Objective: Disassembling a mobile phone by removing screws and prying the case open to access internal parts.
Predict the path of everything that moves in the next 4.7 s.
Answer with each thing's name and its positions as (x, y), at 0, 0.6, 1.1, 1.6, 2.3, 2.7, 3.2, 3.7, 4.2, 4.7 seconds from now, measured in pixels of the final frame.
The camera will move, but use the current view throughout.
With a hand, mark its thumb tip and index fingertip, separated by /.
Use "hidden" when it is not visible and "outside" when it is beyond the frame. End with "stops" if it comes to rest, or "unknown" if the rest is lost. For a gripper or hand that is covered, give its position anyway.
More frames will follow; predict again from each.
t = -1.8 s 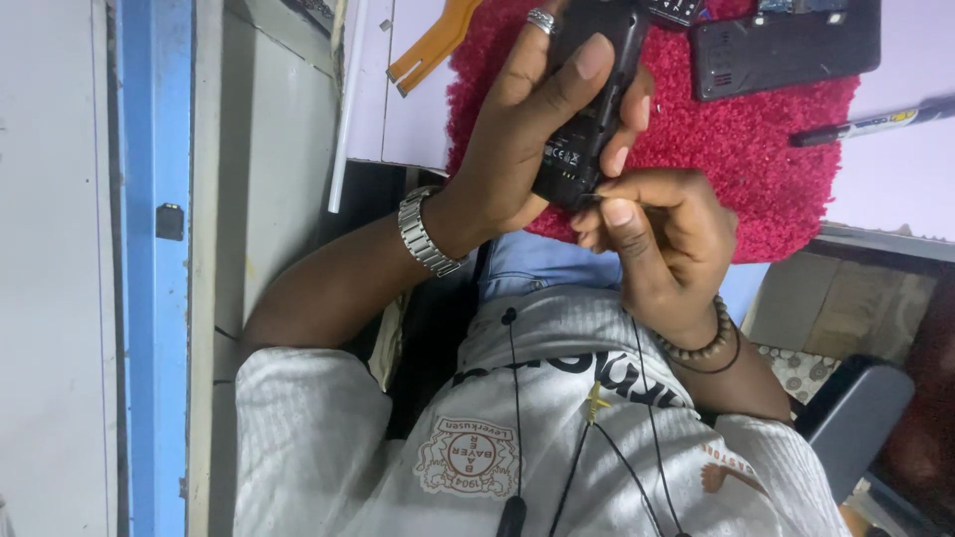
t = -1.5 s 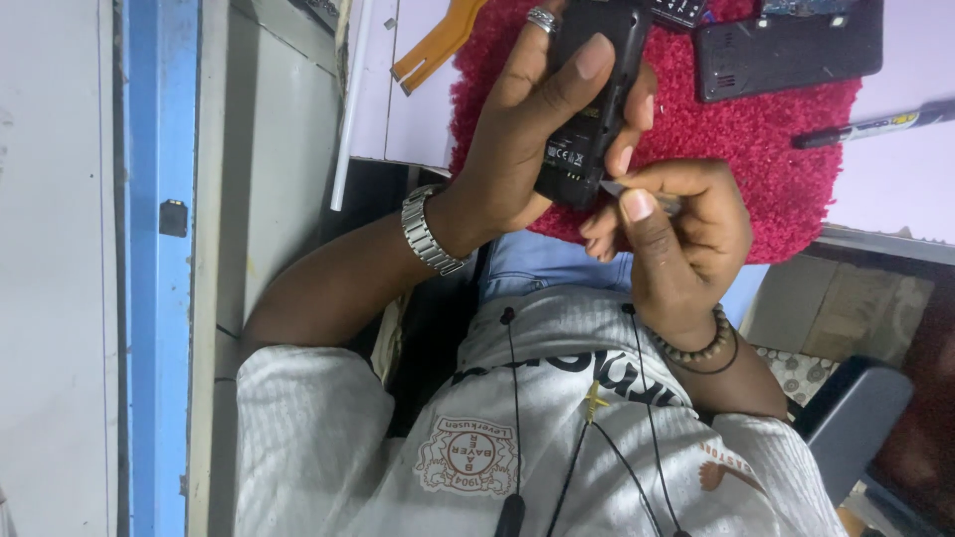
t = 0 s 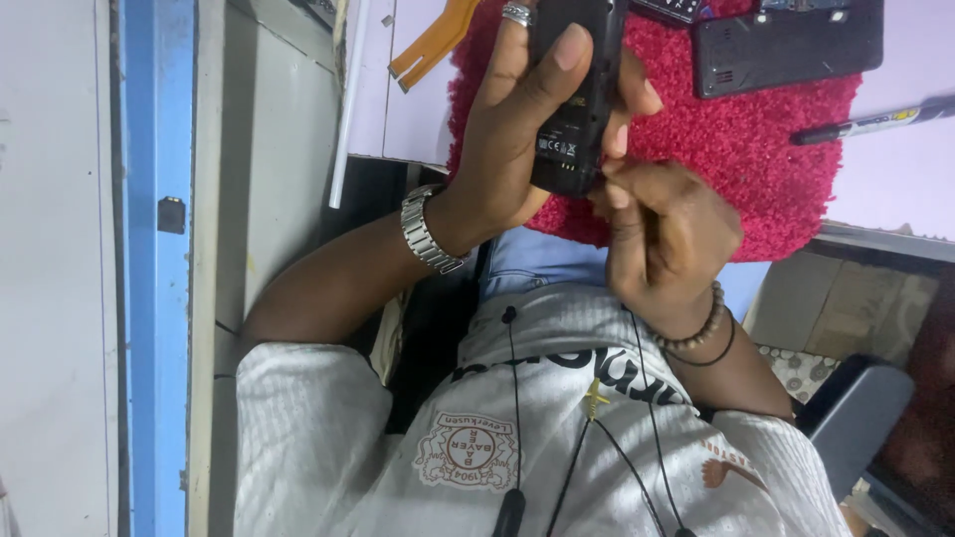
black phone body with green circuit board and attached screen: (576, 90) (563, 94) (575, 94) (582, 101) (573, 115) (579, 108) (591, 106) (588, 109) (583, 120) (592, 118)
small metal scalpel blade: (601, 179) (603, 177) (597, 176) (621, 154) (618, 157) (615, 153) (616, 154) (628, 159) (631, 158) (637, 150)
left hand: (575, 41)/(601, 54) (559, 63)/(562, 18) (571, 49)/(592, 33) (577, 58)/(598, 33) (583, 113)/(577, 60) (587, 86)/(591, 45) (597, 67)/(619, 42) (593, 74)/(616, 53) (597, 104)/(595, 65) (608, 111)/(601, 73)
right hand: (621, 185)/(617, 179) (619, 189)/(614, 185) (629, 191)/(611, 183) (642, 170)/(640, 159) (634, 171)/(634, 168) (631, 164)/(626, 160) (633, 165)/(632, 153) (648, 174)/(634, 166) (647, 176)/(639, 163) (644, 164)/(637, 189)

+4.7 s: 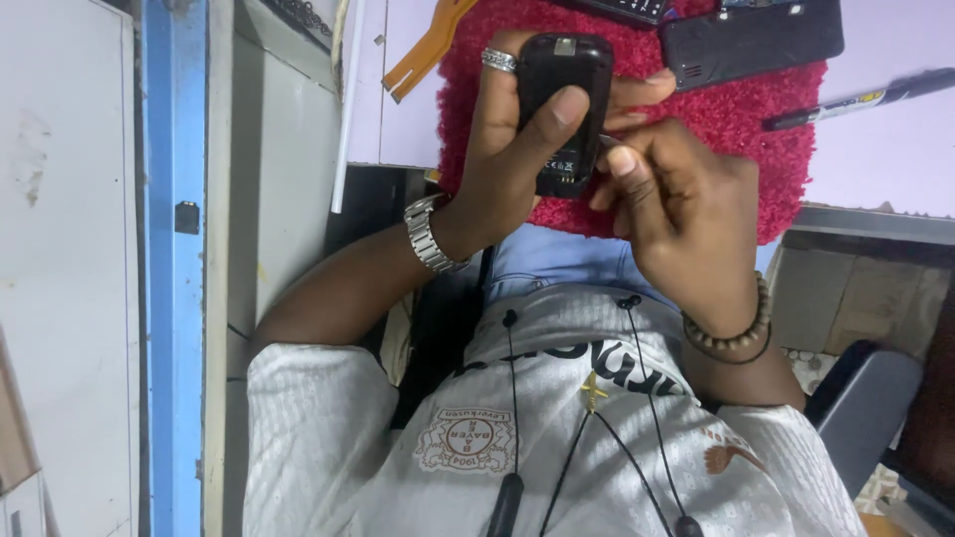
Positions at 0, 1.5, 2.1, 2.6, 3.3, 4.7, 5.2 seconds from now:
black phone body with green circuit board and attached screen: (564, 115) (583, 118) (604, 150) (600, 151) (623, 148) (593, 75) (598, 73)
small metal scalpel blade: (610, 143) (650, 136) (658, 144) (650, 142) hidden (678, 157) (679, 156)
left hand: (576, 107)/(570, 74) (569, 81)/(605, 78) (574, 135)/(625, 103) (572, 121)/(658, 104) (643, 176)/(660, 109) (593, 96)/(564, 11) (597, 100)/(568, 11)
right hand: (616, 154)/(614, 180) (663, 150)/(640, 152) (667, 156)/(640, 176) (683, 117)/(666, 134) (704, 75)/(677, 64) (683, 171)/(652, 171) (687, 171)/(659, 169)

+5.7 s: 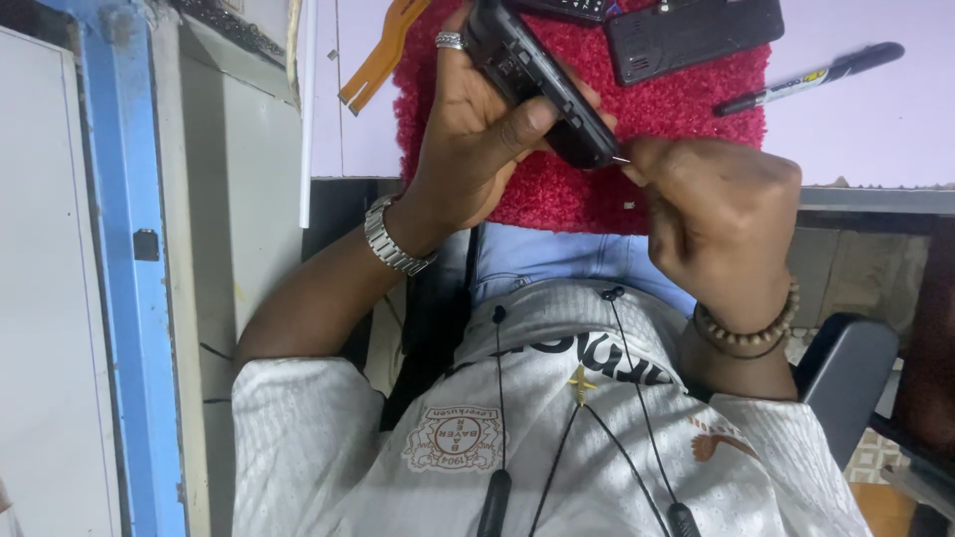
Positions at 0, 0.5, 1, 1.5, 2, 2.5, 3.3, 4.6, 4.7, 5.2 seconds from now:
small metal scalpel blade: (622, 161) (631, 153) (632, 139) (624, 151) (629, 150) (631, 151) (631, 152) (623, 161) (617, 160) (609, 155)
left hand: (548, 113)/(508, 14) (551, 111)/(506, 30) (555, 108)/(507, 32) (546, 102)/(512, 24) (548, 106)/(510, 31) (548, 107)/(514, 27) (551, 106)/(520, 32) (558, 114)/(524, 40) (554, 115)/(524, 43) (554, 111)/(531, 25)
right hand: (669, 163)/(630, 170) (634, 164)/(625, 174) (639, 152)/(629, 163) (642, 159)/(632, 142) (637, 165)/(633, 167) (642, 168)/(638, 177) (642, 168)/(637, 170) (638, 170)/(615, 183) (618, 169)/(603, 184) (620, 131)/(623, 136)

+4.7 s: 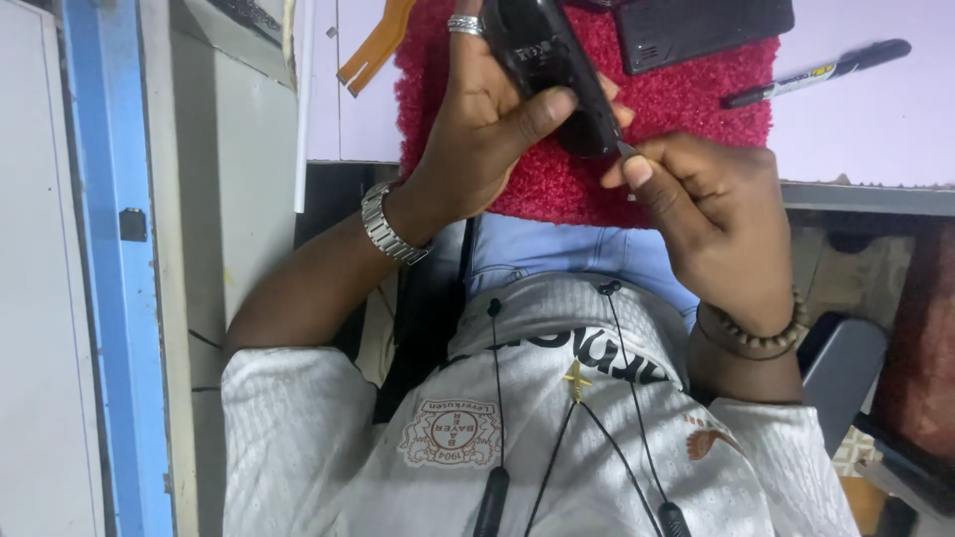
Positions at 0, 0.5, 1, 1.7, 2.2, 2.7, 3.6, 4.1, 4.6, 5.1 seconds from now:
small metal scalpel blade: (627, 151) (617, 148) (631, 139) (619, 133) (623, 126) (612, 127) (622, 127) (610, 122) (628, 109) (621, 108)
left hand: (566, 102)/(537, 26) (566, 98)/(544, 7) (569, 99)/outside (564, 97)/(535, 10) (561, 92)/outside (564, 97)/outside (571, 113)/outside (574, 110)/outside (567, 103)/outside (576, 115)/outside
right hand: (628, 160)/(611, 176) (631, 121)/(634, 127) (638, 150)/(639, 157) (675, 152)/(639, 150) (640, 129)/(649, 145) (633, 142)/(640, 142) (637, 142)/(644, 153) (657, 118)/(638, 124) (642, 124)/(644, 137) (630, 119)/(638, 138)

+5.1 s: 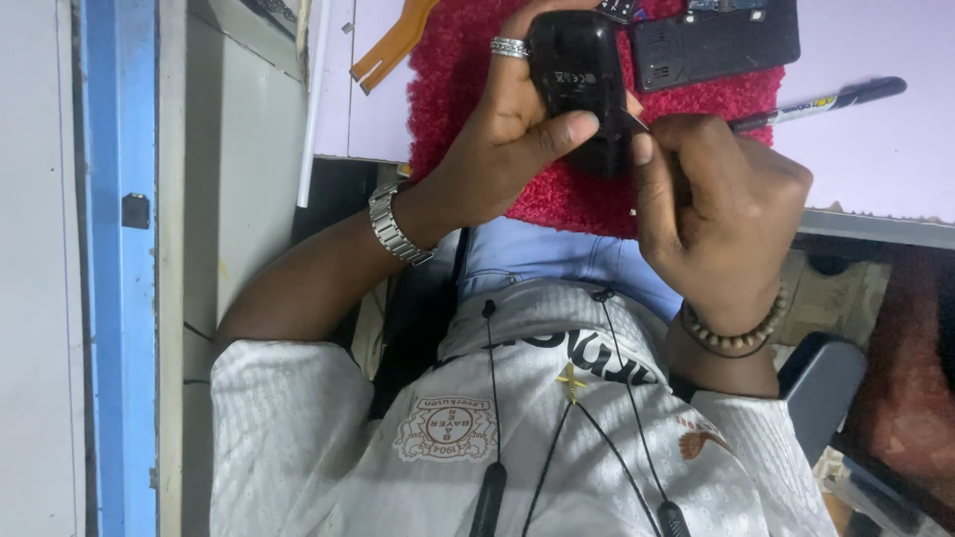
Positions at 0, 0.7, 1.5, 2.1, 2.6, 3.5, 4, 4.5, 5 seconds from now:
black phone body with green circuit board and attached screen: (582, 92) (586, 90) (556, 78) (562, 53) (600, 62) (647, 49) (689, 45) (706, 44) (763, 66)
small metal scalpel blade: (639, 124) (628, 112) (655, 113) (677, 113) stops
left hand: (593, 128)/(585, 11) (594, 122)/outside (523, 48)/outside (545, 74)/outside (585, 117)/outside (574, 100)/outside (585, 115)/outside (576, 89)/(571, 1) (584, 103)/(589, 19)
right hand: (646, 136)/(651, 154) (666, 102)/(657, 106) (661, 88)/(691, 45) (564, 150)/(594, 93) (597, 154)/(627, 108) (683, 133)/(686, 86) (744, 110)/(726, 84) (765, 107)/(734, 88) (818, 159)/(787, 106)

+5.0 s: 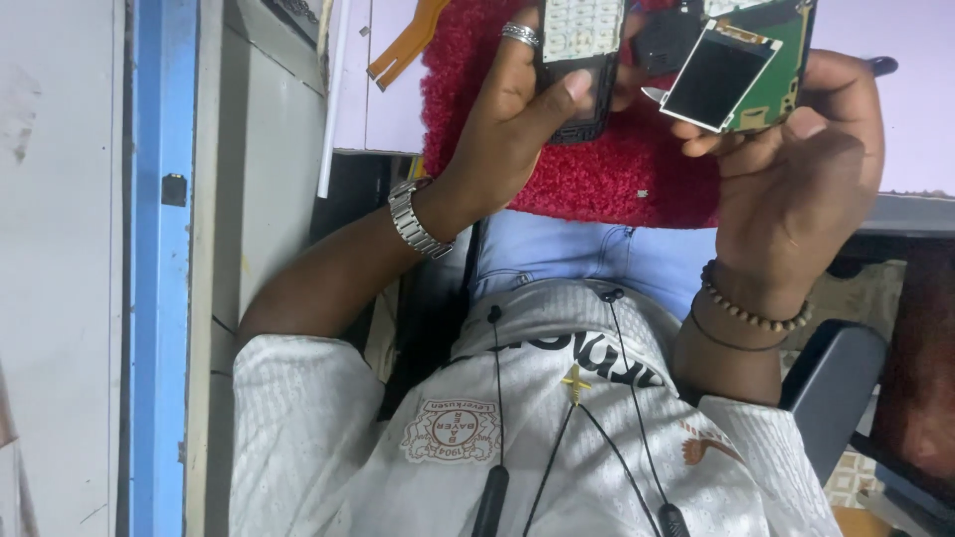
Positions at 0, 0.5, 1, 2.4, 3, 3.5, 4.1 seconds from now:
black phone body with green circuit board and attached screen: (752, 39) (815, 57) (748, 50) (621, 53) (605, 62) (604, 54) (601, 48)
black phone front housing with white keypad membrane: (579, 54) (575, 51) (531, 14) (532, 37) stops
left hand: (586, 83)/(588, 7) (514, 58)/(591, 42) (558, 44)/outside (567, 55)/(633, 78) (543, 57)/(609, 47) (548, 37)/(632, 74) (544, 47)/(640, 71)
right hand: (810, 119)/(778, 76) (877, 96)/(839, 65) (885, 86)/(793, 64) (687, 99)/(693, 92) (590, 164)/(594, 151) (583, 167)/(595, 158) (462, 324)/(493, 292)

